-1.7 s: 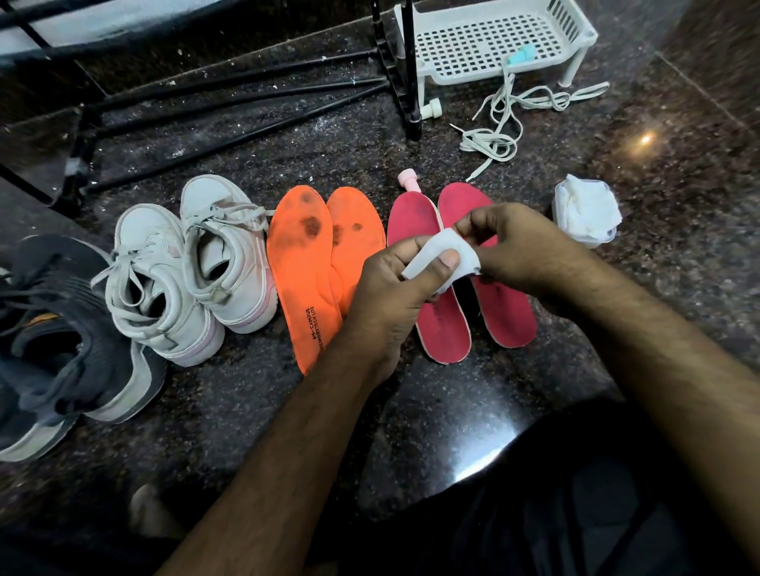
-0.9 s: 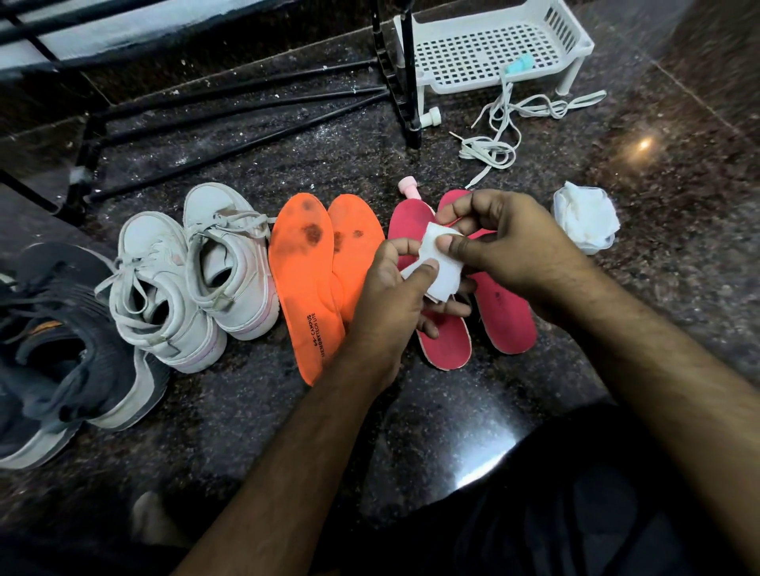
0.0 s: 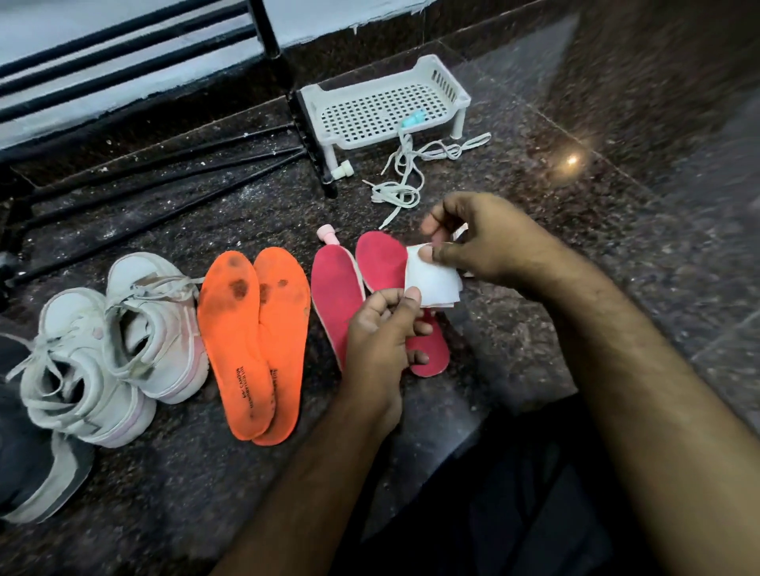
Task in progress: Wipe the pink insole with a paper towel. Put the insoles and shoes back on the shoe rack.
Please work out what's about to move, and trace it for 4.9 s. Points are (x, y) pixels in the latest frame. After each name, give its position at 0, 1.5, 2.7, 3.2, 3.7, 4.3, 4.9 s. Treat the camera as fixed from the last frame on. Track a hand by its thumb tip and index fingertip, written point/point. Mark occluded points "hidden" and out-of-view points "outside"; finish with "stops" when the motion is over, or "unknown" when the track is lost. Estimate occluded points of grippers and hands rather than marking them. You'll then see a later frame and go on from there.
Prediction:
folded white paper towel: (432, 278) (468, 236) (452, 243) (448, 242) (419, 224) (430, 219) (431, 222)
small clear container of tissues: hidden (475, 247) (453, 248) (448, 246) (419, 228) (430, 223) (432, 229)
pink insole: (387, 271) (387, 271) (387, 271) (387, 271) (387, 271) (387, 271) (398, 308)
left hand: (416, 293)/(419, 301) (488, 278)/(479, 247) (403, 232)/(421, 235) (430, 242)/(422, 230) (422, 243)/(399, 222) (424, 249)/(403, 220) (355, 334)/(342, 315)
right hand: (418, 252)/(425, 236) (471, 234)/(461, 216) (454, 245)/(472, 221) (464, 245)/(472, 243) (429, 240)/(440, 237) (439, 223)/(456, 215) (405, 310)/(420, 285)

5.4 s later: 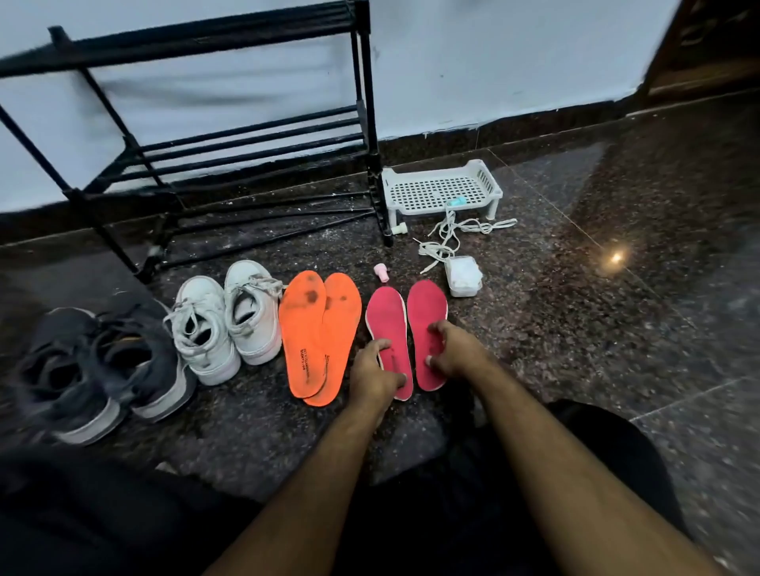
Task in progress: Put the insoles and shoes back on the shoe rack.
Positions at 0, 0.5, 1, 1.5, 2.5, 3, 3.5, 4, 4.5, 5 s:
pink insole: (389, 336) (344, 334) (217, 278) (195, 165) (288, 149) stops
pink insole: (427, 333) (385, 319) (279, 278) (251, 158) (317, 141) stops
orange insole: (304, 334) (304, 334) (304, 334) (304, 334) (304, 334) (304, 334) (301, 327) (310, 329) (314, 350) (244, 289)
orange insole: (338, 336) (338, 336) (338, 336) (338, 336) (338, 336) (338, 336) (335, 322) (345, 320) (356, 336) (310, 283)
left hand: (407, 386)/(396, 346) (363, 386)/(346, 329) (247, 331)/(217, 278) (225, 219)/(195, 170) (297, 156)/(287, 152) (308, 284)/(295, 260) (302, 349)/(289, 334) (322, 356)/(293, 347) (306, 359)/(299, 335) (237, 328)/(209, 263)
right hand: (425, 363)/(431, 328) (392, 361)/(391, 313) (291, 313)/(289, 263) (273, 192)/(256, 136) (322, 137)/(329, 135) (326, 278)/(324, 265) (331, 341)/(334, 327) (337, 342)/(352, 332) (363, 325)/(362, 313) (328, 276)/(315, 251)

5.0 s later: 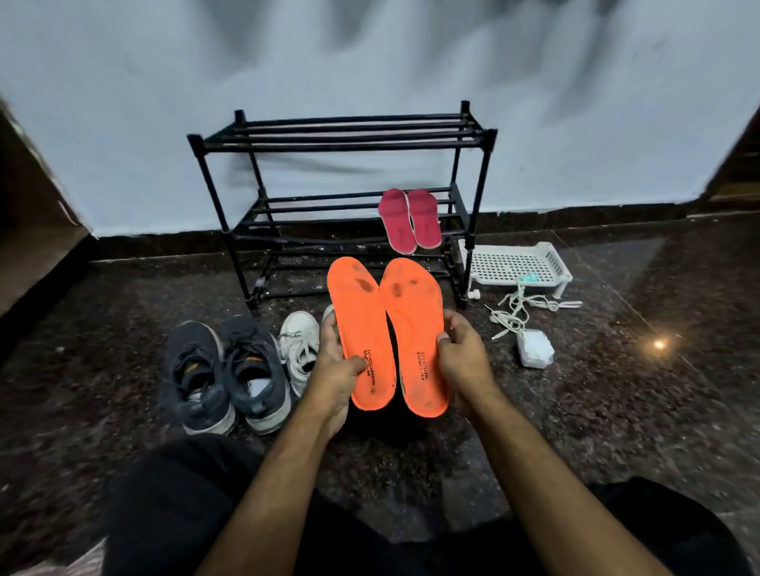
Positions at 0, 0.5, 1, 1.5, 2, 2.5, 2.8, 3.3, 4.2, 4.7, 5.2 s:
orange insole: (362, 333) (307, 265) (299, 228) (295, 225) (293, 217) stops
orange insole: (416, 336) (361, 265) (339, 219) (326, 218) (332, 215) stops
white sneaker: (300, 350) (300, 350) (300, 350) (300, 350) (300, 350) (307, 366) (329, 377) (351, 256) (391, 101) (391, 116) (390, 111)
white sneaker: (328, 316) (328, 316) (328, 316) (328, 316) (328, 316) (347, 360) (378, 370) (412, 243) (430, 107) (433, 100) (439, 108)
left hand: (362, 366)/(347, 310) (305, 289)/(296, 245) (289, 240)/(297, 217) (284, 226)/(275, 216) (292, 320)/(289, 307) (322, 398)/(321, 383) (348, 403)/(347, 387) (377, 301)/(376, 287) (396, 86)/(400, 88) (370, 116)/(374, 91) (256, 223)/(248, 206)
right hand: (438, 334)/(429, 312) (377, 257)/(372, 229) (346, 213)/(347, 197) (331, 233)/(339, 220) (325, 344)/(330, 338) (357, 401)/(357, 392) (379, 401)/(381, 392) (422, 303)/(422, 293) (440, 100)/(434, 76) (432, 126)/(426, 90) (273, 216)/(270, 178)

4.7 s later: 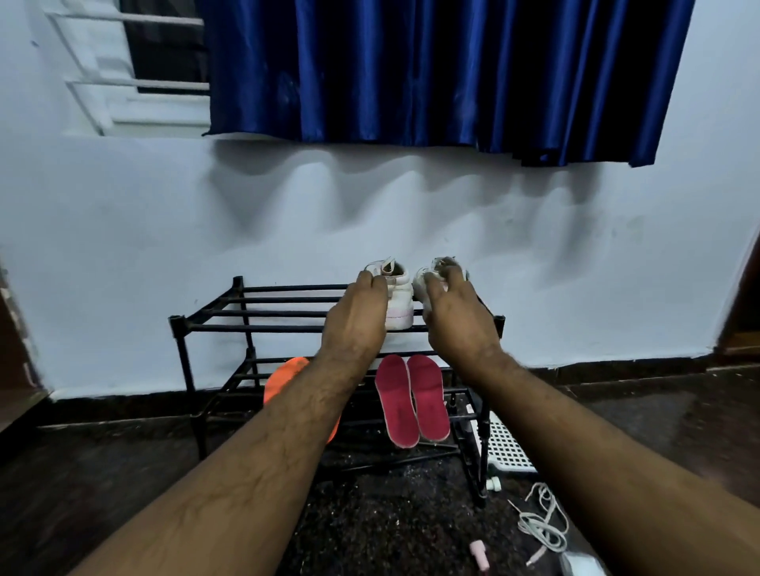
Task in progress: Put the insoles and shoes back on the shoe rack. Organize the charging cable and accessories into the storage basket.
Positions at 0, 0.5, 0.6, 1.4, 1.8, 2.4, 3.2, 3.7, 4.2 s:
dark grey sneaker: outside outside outside outside outside (133, 472) (245, 281) (274, 289) (266, 287)
dark grey sneaker: outside outside outside outside outside (257, 448) (319, 290) (316, 285) (325, 287)
left hand: (372, 308)/(377, 284) (223, 452)/(217, 426) (177, 517)/(168, 489) outside outside outside (226, 329)/(253, 318) (265, 303)/(265, 282) (294, 361)/(290, 315)
right hand: (438, 318)/(430, 283) (246, 441)/(251, 390) (195, 498)/(206, 444) outside outside outside (337, 326)/(324, 314) (325, 295)/(313, 277) (355, 355)/(360, 300)

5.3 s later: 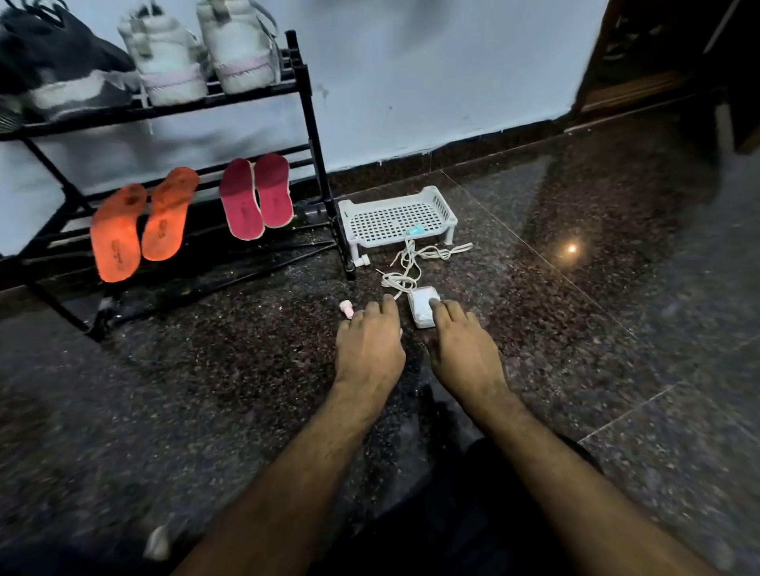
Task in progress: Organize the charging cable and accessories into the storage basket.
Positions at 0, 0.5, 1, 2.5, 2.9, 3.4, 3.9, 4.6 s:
small clear container of tissues: (424, 308) (424, 305) (414, 293) (379, 212) (228, 385) stops
white plastic basket: (397, 220) (397, 220) (397, 220) (401, 218) (408, 225) (439, 247) (403, 313) (291, 379)
left hand: (393, 328)/(385, 293) (407, 315)/(399, 297) (411, 309)/(402, 292) (379, 226)/(368, 219) (393, 240)/(380, 226) (395, 280)/(397, 279) (349, 380)/(348, 380) (238, 444)/(243, 436)
right hand: (434, 338)/(436, 301) (417, 323)/(442, 294) (412, 315)/(430, 288) (424, 239)/(421, 234) (434, 250)/(430, 244) (468, 276)/(461, 272) (443, 362)/(435, 352) (344, 415)/(333, 405)

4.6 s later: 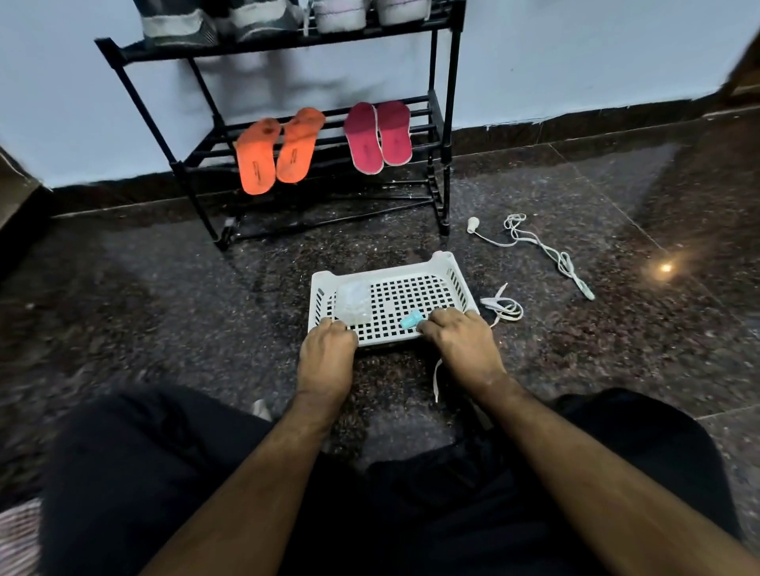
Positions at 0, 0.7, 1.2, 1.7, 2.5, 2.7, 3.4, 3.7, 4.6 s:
white plastic basket: (391, 302) (376, 292) (378, 293) (376, 292) (378, 283) stops
white shoelace: (502, 309) (502, 309) (499, 302) (490, 309) (395, 279) (443, 352) (385, 279) (427, 306) (415, 296)
left hand: (340, 345)/(343, 341) (334, 341)/(335, 326) (436, 329)/(421, 320) (426, 314)/(421, 314) (389, 257)/(402, 252) (412, 279)/(423, 292) (368, 255)/(393, 265) (425, 268)/(428, 321) (404, 267)/(432, 308)
right hand: (435, 342)/(426, 332) (413, 330)/(404, 323) (454, 336)/(458, 332) (438, 354)/(437, 354) (417, 324)/(431, 337) (422, 293)/(429, 310) (416, 313)/(428, 328) (433, 274)/(445, 294) (413, 301)/(424, 315)

